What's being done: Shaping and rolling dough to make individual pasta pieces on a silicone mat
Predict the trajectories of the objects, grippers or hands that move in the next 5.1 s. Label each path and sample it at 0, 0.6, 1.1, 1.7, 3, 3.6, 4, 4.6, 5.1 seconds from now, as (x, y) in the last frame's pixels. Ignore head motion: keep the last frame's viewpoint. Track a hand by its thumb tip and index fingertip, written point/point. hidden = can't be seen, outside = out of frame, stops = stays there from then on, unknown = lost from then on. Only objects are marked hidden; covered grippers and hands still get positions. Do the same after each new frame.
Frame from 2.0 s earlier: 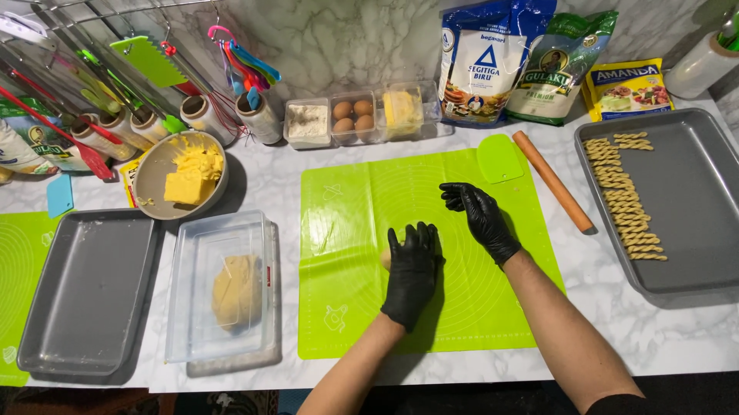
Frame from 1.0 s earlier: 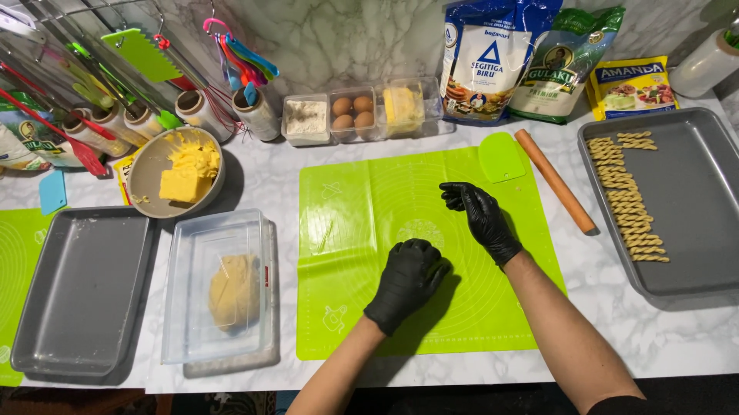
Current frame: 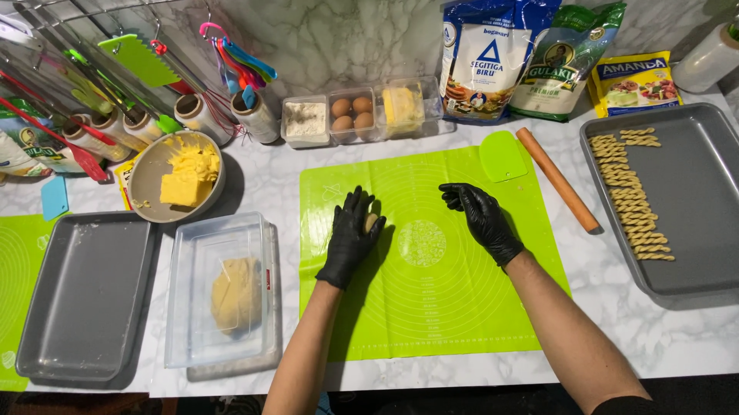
small piece of dough: (369, 222) (365, 221) (356, 225) (353, 238) hidden (362, 239) (357, 244) stops
left hand: (385, 219)/(372, 198) (338, 200)/(353, 183) (319, 203)/(335, 176) (334, 215)/(339, 199) (379, 237)/(362, 215) (321, 219)/(343, 200) (364, 235)/(344, 218) (379, 254)/(347, 234) (380, 252)/(346, 234)
right hand: (457, 188)/(440, 190) (414, 212)/(404, 192) (373, 200)/(355, 184) (349, 220)/(352, 194) (435, 216)/(409, 221) (371, 232)/(366, 213) (372, 237)/(360, 216) (381, 232)/(370, 210) (564, 197)/(581, 182)

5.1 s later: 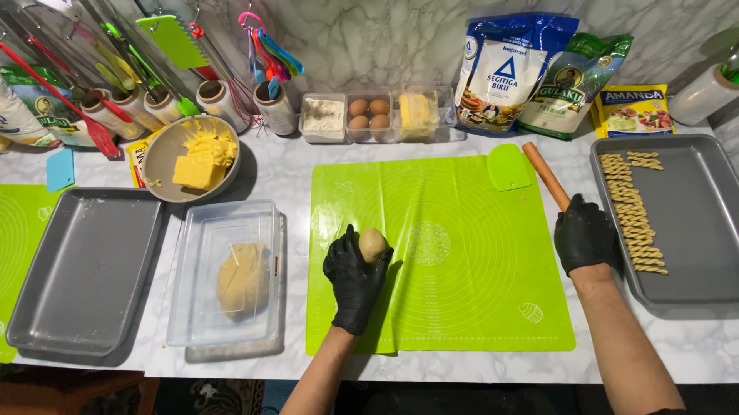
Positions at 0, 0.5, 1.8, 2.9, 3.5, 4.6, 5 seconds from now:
wooden rolling pin: (560, 195) (455, 208) (377, 263) (374, 255) (376, 238) (380, 228) (375, 258)
left hand: (387, 252)/(355, 232) (370, 249)/(346, 231) (353, 263)/(341, 237) (345, 256)/(337, 228) (344, 226)/(335, 202) (351, 190)/(341, 166) (346, 250)/(337, 228)
right hand: (562, 214)/(580, 201) (476, 234)/(480, 206) (395, 268)/(387, 239) (395, 266)/(391, 231) (392, 220)/(395, 195) (400, 201)/(408, 179) (393, 268)/(388, 237)

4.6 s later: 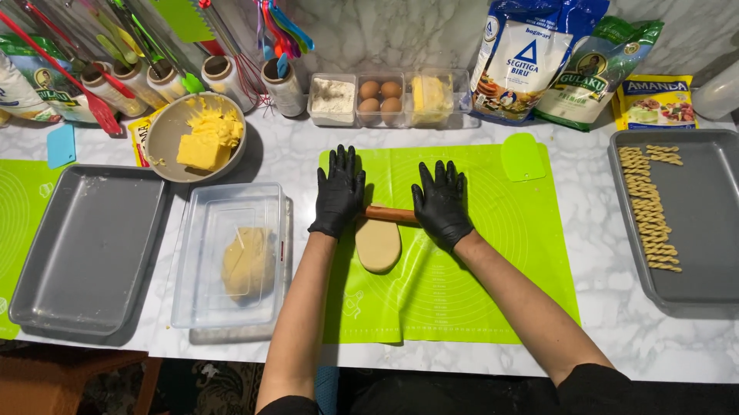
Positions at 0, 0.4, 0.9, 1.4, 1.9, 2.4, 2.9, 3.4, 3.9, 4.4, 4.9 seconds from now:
wooden rolling pin: (390, 214) (384, 245) (383, 226) (389, 268) (383, 215) (386, 242) (389, 255) (389, 276) (383, 241) (383, 219) (381, 244)
left hand: (361, 174)/(352, 149) (354, 235)/(346, 213) (354, 206)/(341, 183) (367, 287)/(348, 257) (351, 178)/(340, 155) (360, 233)/(349, 209) (359, 221)/(343, 194) (358, 257)/(339, 228) (356, 226)/(342, 204) (360, 195)/(344, 166) (363, 244)/(348, 217)
right hand: (412, 187)/(420, 164) (404, 256)/(399, 224) (403, 203)/(403, 178) (416, 291)/(419, 252) (400, 179)/(408, 155) (408, 238)/(405, 208) (405, 218)/(409, 188) (407, 259)/(404, 226) (398, 227)/(397, 199) (395, 187)/(399, 162) (396, 242)/(399, 209)

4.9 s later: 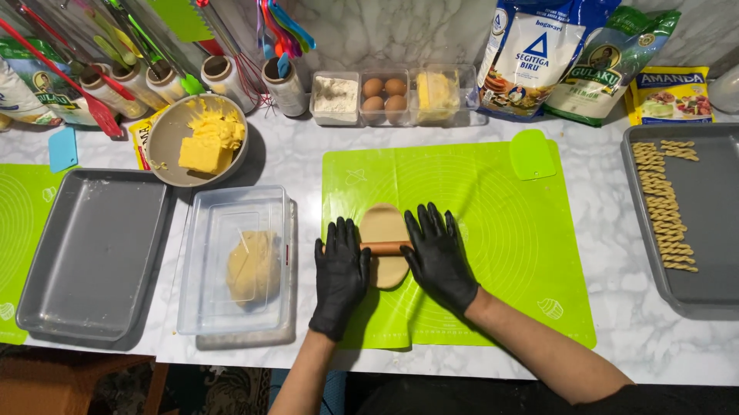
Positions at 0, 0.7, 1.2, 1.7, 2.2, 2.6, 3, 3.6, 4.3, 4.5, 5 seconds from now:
wooden rolling pin: (386, 248) (387, 275) (392, 283) (443, 256) (592, 206) (592, 201) (590, 199) (594, 203) (610, 179) stops
left hand: (367, 248)/(352, 220) (361, 283)/(352, 253) (360, 265)/(350, 235) (335, 273)/(318, 251) (331, 174)/(318, 173) (336, 165)/(329, 168) (336, 159)/(323, 166) (326, 164)/(303, 171) (338, 310)/(325, 313) (344, 310)/(334, 325) (333, 314)/(317, 317)
right hand: (401, 246)/(403, 212) (412, 294)/(410, 255) (414, 271)/(412, 238) (474, 279)/(477, 255) (591, 243)/(609, 217) (584, 239)/(608, 214) (590, 243)/(606, 212) (579, 241)/(612, 215) (565, 301)/(589, 295) (565, 304)/(579, 313) (575, 311)/(587, 290)

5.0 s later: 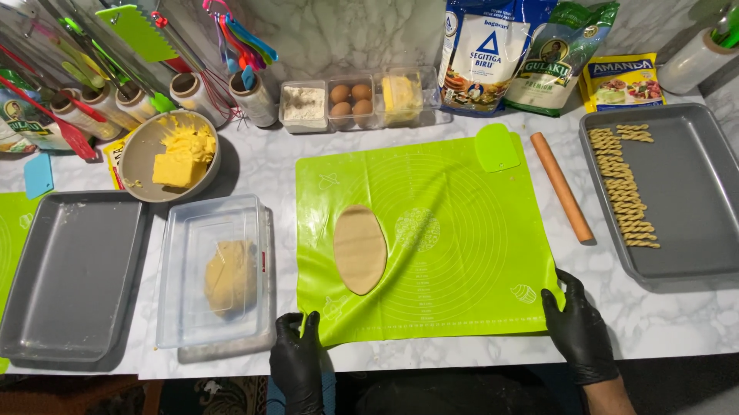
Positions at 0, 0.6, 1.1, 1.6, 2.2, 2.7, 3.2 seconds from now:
left hand: (314, 315)/(300, 320) (305, 186)/(290, 171) (313, 167)/(303, 171) (303, 156)/(298, 166) (298, 145)/(292, 155) (307, 153)/(296, 162) (350, 216)/(336, 191)
right hand: (549, 294)/(559, 273) (514, 143)/(510, 129) (504, 141)/(508, 131) (508, 135)/(522, 124) (516, 131)/(535, 120) (509, 133)/(518, 126) (406, 216)/(411, 181)

